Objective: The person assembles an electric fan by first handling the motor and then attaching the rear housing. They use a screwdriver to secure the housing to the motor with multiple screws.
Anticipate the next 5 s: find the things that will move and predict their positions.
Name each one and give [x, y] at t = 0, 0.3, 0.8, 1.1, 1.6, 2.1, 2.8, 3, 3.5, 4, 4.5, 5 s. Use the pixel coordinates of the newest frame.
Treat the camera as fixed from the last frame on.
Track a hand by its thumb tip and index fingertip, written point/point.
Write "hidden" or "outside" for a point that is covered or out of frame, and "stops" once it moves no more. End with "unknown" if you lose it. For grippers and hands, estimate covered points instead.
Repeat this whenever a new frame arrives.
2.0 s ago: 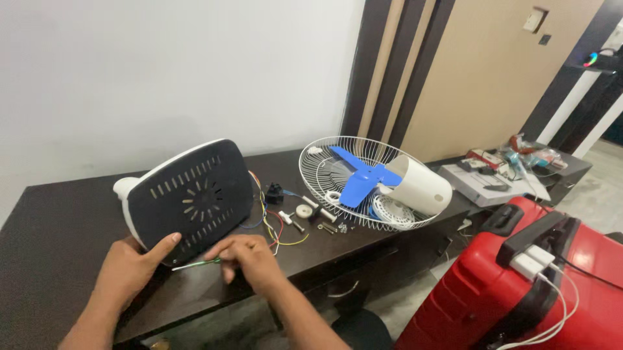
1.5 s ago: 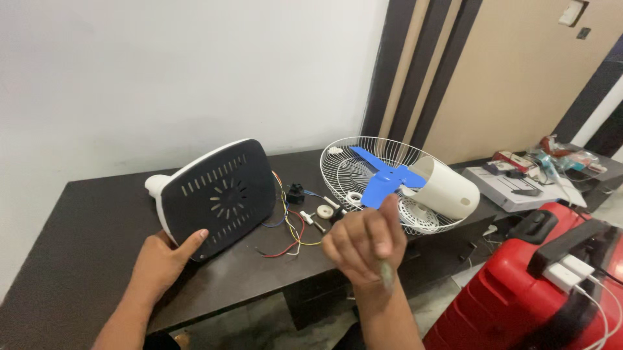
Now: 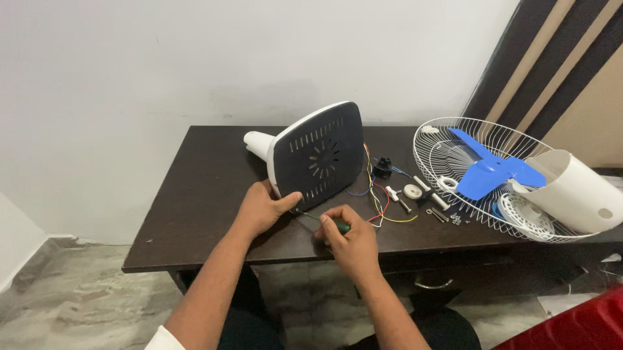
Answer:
green-handled screwdriver: [331, 223] [329, 218] [321, 218] [320, 220] [323, 220] [319, 217] [319, 218] [318, 217] [320, 218] [317, 218] [314, 221] [311, 215]
right hand: [323, 217]/[323, 221] [321, 216]/[323, 215] [318, 224]/[321, 215] [318, 216]/[320, 216] [324, 213]/[323, 223] [318, 215]/[321, 222] [319, 209]/[319, 223] [314, 214]/[319, 216] [320, 218]/[323, 218] [312, 219]/[315, 210] [310, 224]/[315, 216] [311, 217]/[317, 207]

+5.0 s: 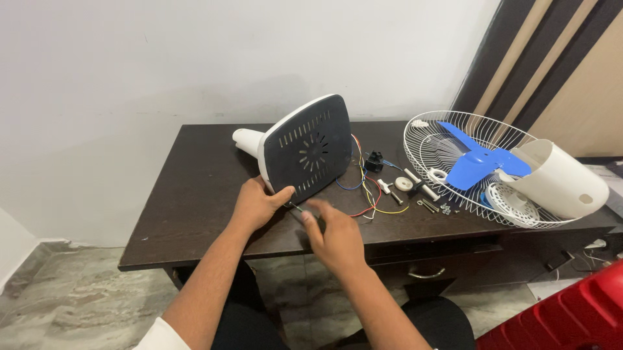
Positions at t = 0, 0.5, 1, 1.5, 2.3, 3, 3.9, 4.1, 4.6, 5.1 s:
green-handled screwdriver: [305, 212] [307, 215] [310, 210] [314, 208] [310, 210] [305, 210] [313, 211] [316, 203] [320, 214] [318, 213]
right hand: [306, 214]/[311, 204] [304, 220]/[308, 215] [309, 211]/[311, 206] [313, 205]/[310, 216] [310, 215]/[308, 205] [306, 211]/[299, 210] [310, 215]/[311, 210] [309, 203]/[308, 193] [316, 209]/[315, 211] [316, 209]/[314, 213]

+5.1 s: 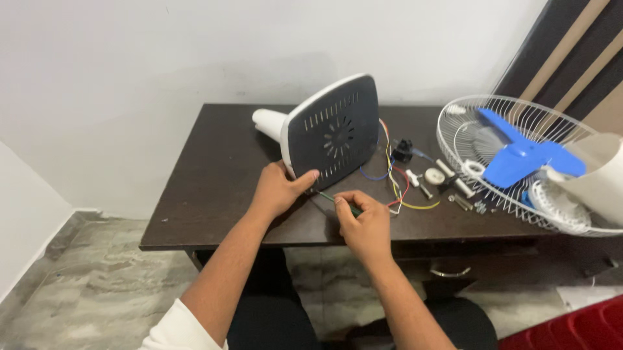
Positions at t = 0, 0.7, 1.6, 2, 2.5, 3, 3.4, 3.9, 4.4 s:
white fan base with black vented bottom plate: [331, 134] [331, 138] [331, 139] [318, 126] [324, 131] [319, 133] [319, 126] stops
green-handled screwdriver: [341, 202] [339, 207] [327, 204] [325, 188] stops
left hand: [315, 174]/[306, 171] [315, 179]/[305, 174] [313, 177]/[305, 173] [306, 168]/[297, 170] [307, 168]/[297, 162] stops
right hand: [338, 198]/[336, 202] [335, 204]/[337, 201] [331, 213]/[329, 203] [328, 187]/[326, 186] stops

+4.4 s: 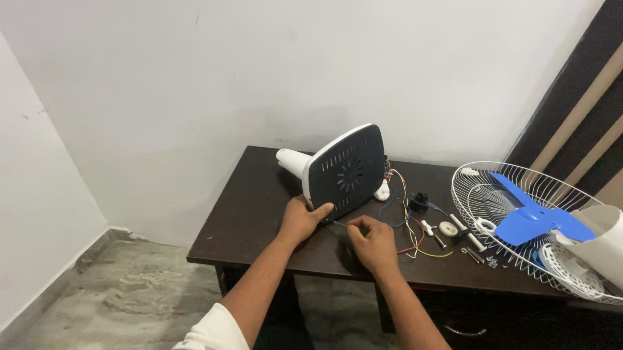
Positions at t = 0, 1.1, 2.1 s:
green-handled screwdriver: [350, 227] [342, 228] [336, 226]
right hand: [352, 227]/[350, 225] [343, 236]/[342, 227] [340, 241]/[339, 223]

